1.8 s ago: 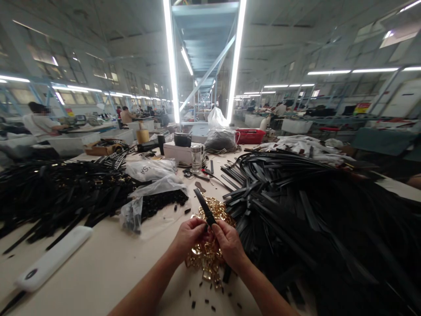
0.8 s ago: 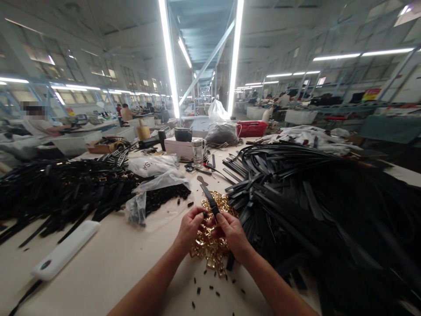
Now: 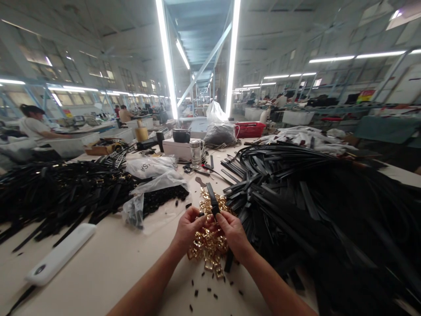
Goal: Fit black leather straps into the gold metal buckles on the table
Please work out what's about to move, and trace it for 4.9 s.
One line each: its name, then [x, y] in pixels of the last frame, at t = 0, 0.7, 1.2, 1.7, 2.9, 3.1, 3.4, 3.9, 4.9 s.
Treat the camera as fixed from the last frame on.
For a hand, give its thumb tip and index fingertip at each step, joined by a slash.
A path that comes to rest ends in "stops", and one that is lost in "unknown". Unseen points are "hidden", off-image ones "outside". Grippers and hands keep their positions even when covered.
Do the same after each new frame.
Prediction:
black leather strap with gold buckle: [214, 207] [210, 210] [210, 212] [209, 214] [207, 226] [208, 223] [207, 221] stops
left hand: [206, 216]/[200, 218] [206, 216]/[201, 216] [202, 212]/[201, 216] [206, 217]/[205, 213] [206, 221]/[206, 224] [206, 218]/[207, 218] [207, 220]/[206, 218] [208, 222]/[206, 222] [213, 229]/[211, 226]
right hand: [216, 214]/[211, 219] [212, 218]/[211, 227] [212, 219]/[211, 227] [211, 221]/[210, 230] [209, 231]/[212, 239] [209, 227]/[211, 234] [210, 226]/[210, 234] [214, 228]/[216, 236] [212, 231]/[208, 234]

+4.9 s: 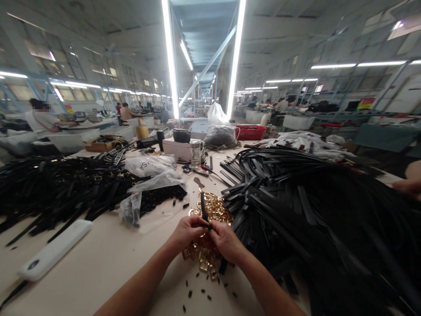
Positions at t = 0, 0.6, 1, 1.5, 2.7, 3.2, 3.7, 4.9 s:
black leather strap with gold buckle: [206, 219] [208, 214] [194, 222] [203, 218] [203, 215] [199, 215] [196, 215] [200, 213]
left hand: [208, 230]/[207, 226] [204, 218]/[204, 215] [208, 227]/[206, 227] [200, 215]/[203, 215] [208, 219]/[211, 218] unknown
right hand: [207, 231]/[203, 235] [208, 219]/[207, 226] [202, 233]/[198, 236] [208, 221]/[208, 232] [205, 225]/[204, 225] unknown

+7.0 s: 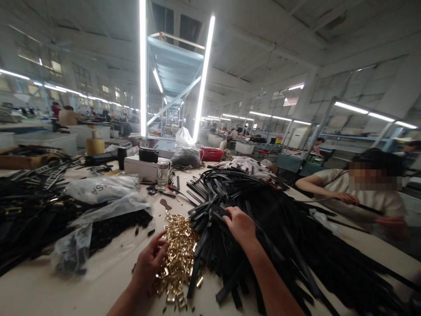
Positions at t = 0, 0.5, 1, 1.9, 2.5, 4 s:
black leather strap: [222, 213] [229, 216] [187, 222] [176, 242] [179, 246] [173, 252]
left hand: [168, 245]/[166, 233] [166, 243]/[164, 230] [167, 241]/[170, 235] [166, 239]/[163, 231] [172, 246]/[174, 243] [160, 235]/[159, 231]
right hand: [226, 216]/[226, 213] [234, 218]/[232, 218] [177, 236]/[170, 235] [174, 244]/[172, 240] [177, 246]/[176, 248] [178, 247]/[178, 256]

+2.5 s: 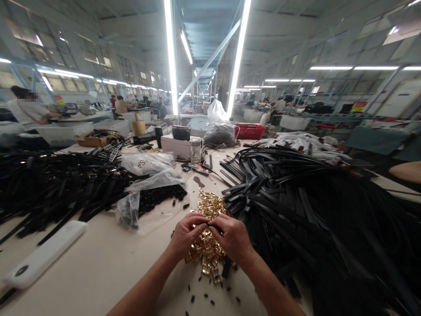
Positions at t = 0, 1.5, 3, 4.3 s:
black leather strap: [213, 226] [207, 231] [208, 224] [214, 217]
left hand: [207, 226]/[208, 223] [194, 212]/[193, 208] [200, 221]/[199, 225] [182, 207]/[183, 208]
right hand: [211, 226]/[210, 227] [212, 228]/[213, 236] [207, 226]/[206, 220] [217, 220]/[216, 221]

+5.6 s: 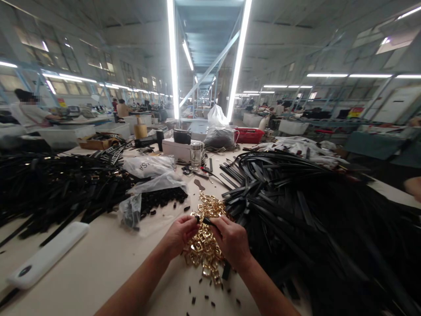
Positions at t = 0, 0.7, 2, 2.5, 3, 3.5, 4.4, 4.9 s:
black leather strap: [210, 224] [209, 229] [208, 233] [207, 233] [212, 224] stops
small black keeper loop: [197, 219] [203, 226] hidden hidden hidden hidden hidden hidden
left hand: [197, 220]/[195, 220] [201, 225]/[200, 221] [200, 226]/[199, 225] [200, 227]/[198, 228] [185, 210]/[183, 213] [182, 209]/[180, 211] [151, 215]/[154, 211] [166, 214]/[167, 212]
right hand: [212, 224]/[209, 224] [207, 227]/[206, 230] [204, 236]/[204, 223] [207, 234]/[206, 230] [214, 225]/[215, 227] [218, 223]/[219, 227] stops

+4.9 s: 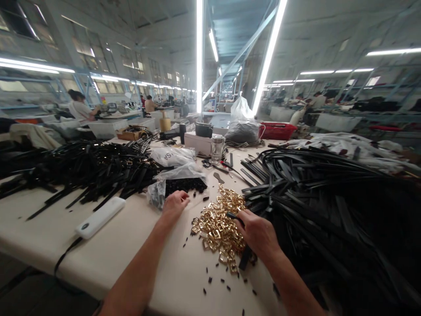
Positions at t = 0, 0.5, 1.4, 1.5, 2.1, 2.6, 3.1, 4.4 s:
black leather strap: [234, 218] [232, 219] [229, 220] [230, 220] [228, 219] [228, 221] [229, 225] [221, 217]
gold metal buckle: hidden hidden hidden hidden [214, 212] [217, 214] hidden [225, 219]
left hand: [188, 201]/[188, 200] [213, 219]/[215, 219] [213, 214]/[212, 216] [212, 211]/[210, 215] [217, 209]/[214, 213] [219, 209]/[218, 210] [225, 216]/[227, 215] [225, 220]/[225, 217]
right hand: [238, 218]/[239, 223] [235, 220]/[237, 223] [233, 222]/[236, 225] [232, 222]/[235, 225] [229, 221]/[228, 221] [226, 222]/[225, 221] [226, 222]/[224, 222] [224, 222]/[227, 233]

